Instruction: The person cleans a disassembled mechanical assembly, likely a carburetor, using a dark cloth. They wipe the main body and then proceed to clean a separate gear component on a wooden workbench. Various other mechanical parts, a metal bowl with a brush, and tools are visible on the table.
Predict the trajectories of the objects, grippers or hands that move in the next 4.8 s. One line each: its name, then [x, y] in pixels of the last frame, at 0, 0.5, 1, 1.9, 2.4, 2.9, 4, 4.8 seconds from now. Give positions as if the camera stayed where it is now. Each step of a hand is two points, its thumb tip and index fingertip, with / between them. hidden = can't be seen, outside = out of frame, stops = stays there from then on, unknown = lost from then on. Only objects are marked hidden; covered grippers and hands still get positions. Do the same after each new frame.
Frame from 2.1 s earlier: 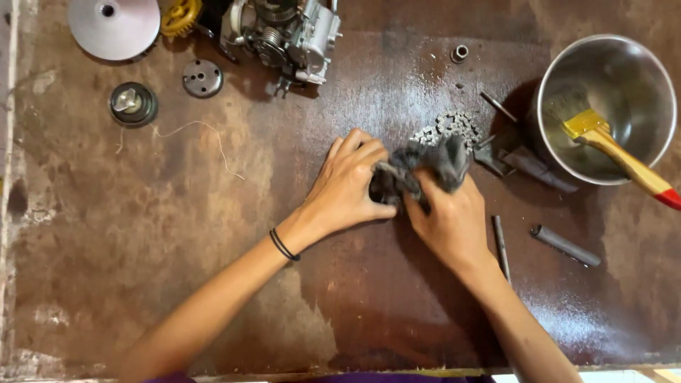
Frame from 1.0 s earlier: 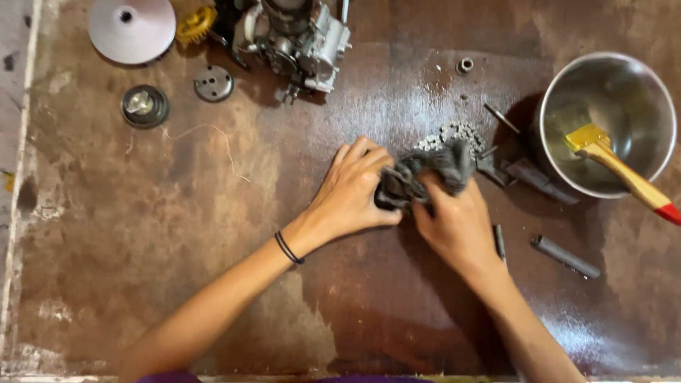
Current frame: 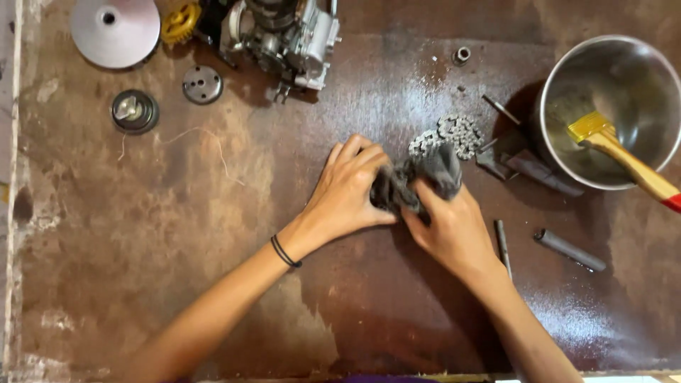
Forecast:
dark grey cloth rag: [420, 179] [424, 170] [539, 187] [448, 229] [447, 262] [428, 284] [452, 262] [466, 251]
toothed steel gear assembly: [381, 191] [382, 189] [403, 192] [397, 226] [393, 249] [373, 251] [398, 246] hidden
left hand: [391, 216]/[381, 177] [395, 214]/[394, 171] [403, 210]/[403, 174] [381, 239]/[402, 221] [368, 216]/[408, 246] [340, 221]/[391, 240] [376, 236]/[407, 252] [385, 236]/[401, 257]
right hand: [410, 210]/[419, 186] [412, 203]/[420, 179] [522, 199]/[528, 182] [424, 242]/[436, 234] [418, 294]/[407, 265] [412, 321]/[393, 286] [419, 297]/[423, 270] [419, 274]/[440, 265]

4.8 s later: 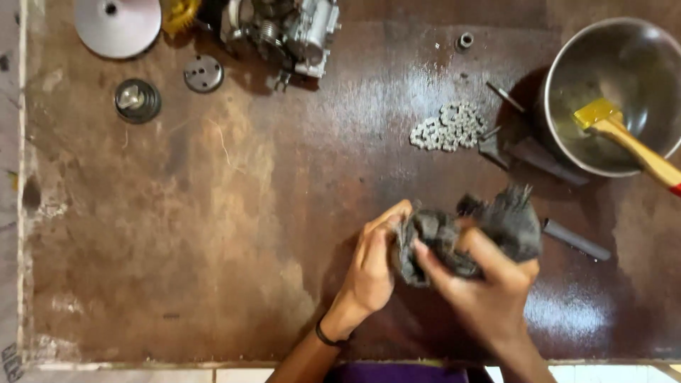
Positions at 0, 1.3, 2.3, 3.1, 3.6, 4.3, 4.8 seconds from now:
dark grey cloth rag: [468, 236] [478, 277] [517, 262] [476, 210] [464, 233] [440, 254] [436, 257]
toothed steel gear assembly: hidden [406, 254] [393, 253] [435, 232] [400, 242] [409, 245] [414, 245]
left hand: [384, 220]/[401, 242] [379, 228]/[423, 235] [363, 222]/[412, 193] [424, 226]/[417, 195] [372, 210]/[401, 221] [384, 223]/[406, 239] [399, 236]/[414, 228]
right hand: [420, 260]/[441, 251] [449, 278]/[449, 250] [488, 269]/[499, 256] [476, 228]/[482, 223] [446, 253]/[443, 234] [437, 259]/[423, 270] [438, 265]/[420, 263]

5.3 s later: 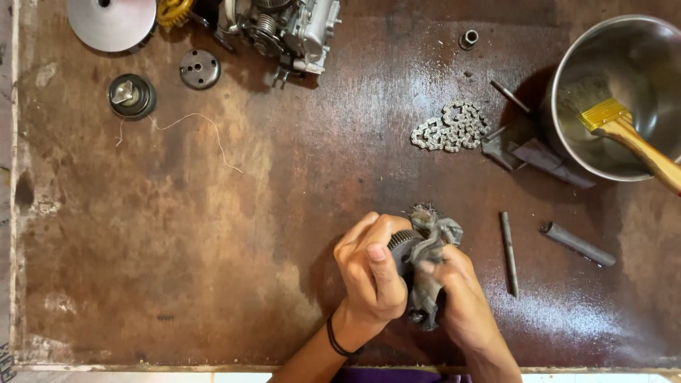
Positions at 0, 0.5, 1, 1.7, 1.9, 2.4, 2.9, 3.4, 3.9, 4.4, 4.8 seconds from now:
dark grey cloth rag: [430, 257] [424, 259] [445, 252] [431, 247] [431, 245] [429, 246] [426, 249] [493, 177] [543, 158] [543, 131] [555, 120]
toothed steel gear assembly: [403, 250] [395, 247] [391, 242] [399, 244] [400, 242] [397, 241] [393, 241] [462, 187] hidden [509, 189] [542, 175]
left hand: [381, 240]/[409, 233] [375, 240]/[404, 231] [352, 220]/[394, 228] [381, 232]/[404, 229] [386, 233]/[408, 226] [382, 231]/[405, 225] [372, 223]/[400, 231] [451, 200]/[466, 146] unknown
right hand: [427, 266]/[419, 270] [419, 276]/[413, 238] [441, 260]/[436, 243] [429, 261]/[421, 246] [427, 259]/[419, 253] [423, 260]/[418, 255] [421, 267]/[415, 257] [451, 202]/[467, 155] [523, 167]/[503, 170] [527, 166]/[533, 135] [536, 128]/[505, 159]

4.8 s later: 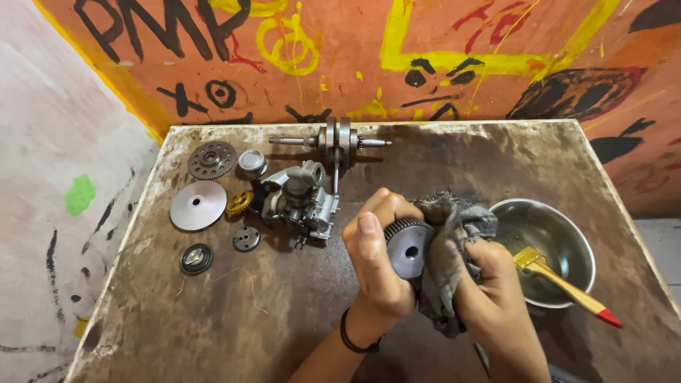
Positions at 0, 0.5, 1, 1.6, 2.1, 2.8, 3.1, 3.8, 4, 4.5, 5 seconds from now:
dark grey cloth rag: [451, 250] [442, 254] [453, 260] [451, 261] [453, 264] [450, 258] [460, 258] [518, 237] [522, 246] [503, 255] [518, 226]
toothed steel gear assembly: [409, 248] [401, 248] [431, 262] [424, 260] [422, 267] [401, 262] [409, 264] [485, 236] [481, 240] [510, 211] [522, 204]
left hand: [368, 213]/[414, 224] [377, 233]/[420, 233] [417, 249]/[444, 233] [404, 247]/[429, 238] [406, 260]/[430, 242] [359, 232]/[409, 237] [369, 243]/[414, 236] [522, 280]/[490, 193] [530, 291]/[496, 199] [535, 301]/[525, 185] [454, 202]/[447, 188]
right hand: [443, 254]/[437, 272] [416, 284]/[427, 265] [440, 262]/[444, 249] [435, 274]/[437, 254] [432, 291]/[440, 252] [444, 270]/[451, 254] [455, 266]/[450, 272] [520, 232]/[506, 205] [516, 236]/[505, 207] [536, 231]/[504, 205] [540, 234]/[542, 194]

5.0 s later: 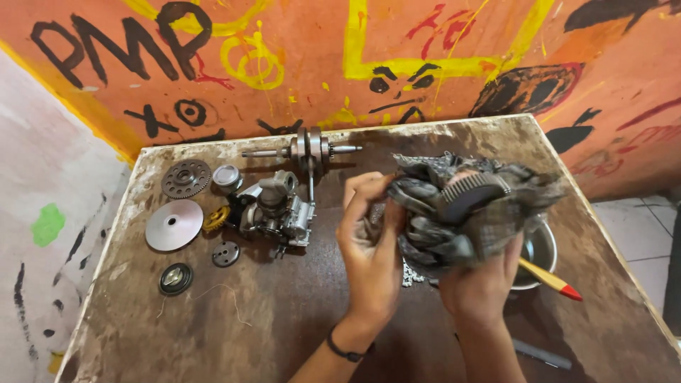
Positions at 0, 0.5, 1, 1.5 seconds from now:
dark grey cloth rag: [468, 218] [445, 212] [423, 225] [419, 238]
toothed steel gear assembly: [471, 198] [401, 203] hidden hidden
left hand: [408, 202]/[401, 190] [390, 235]/[394, 167] [377, 238]/[384, 221] [349, 229]/[368, 232]
right hand: [489, 223]/[488, 187] [438, 221]/[431, 196] [391, 253]/[409, 212] [385, 276]/[396, 236]

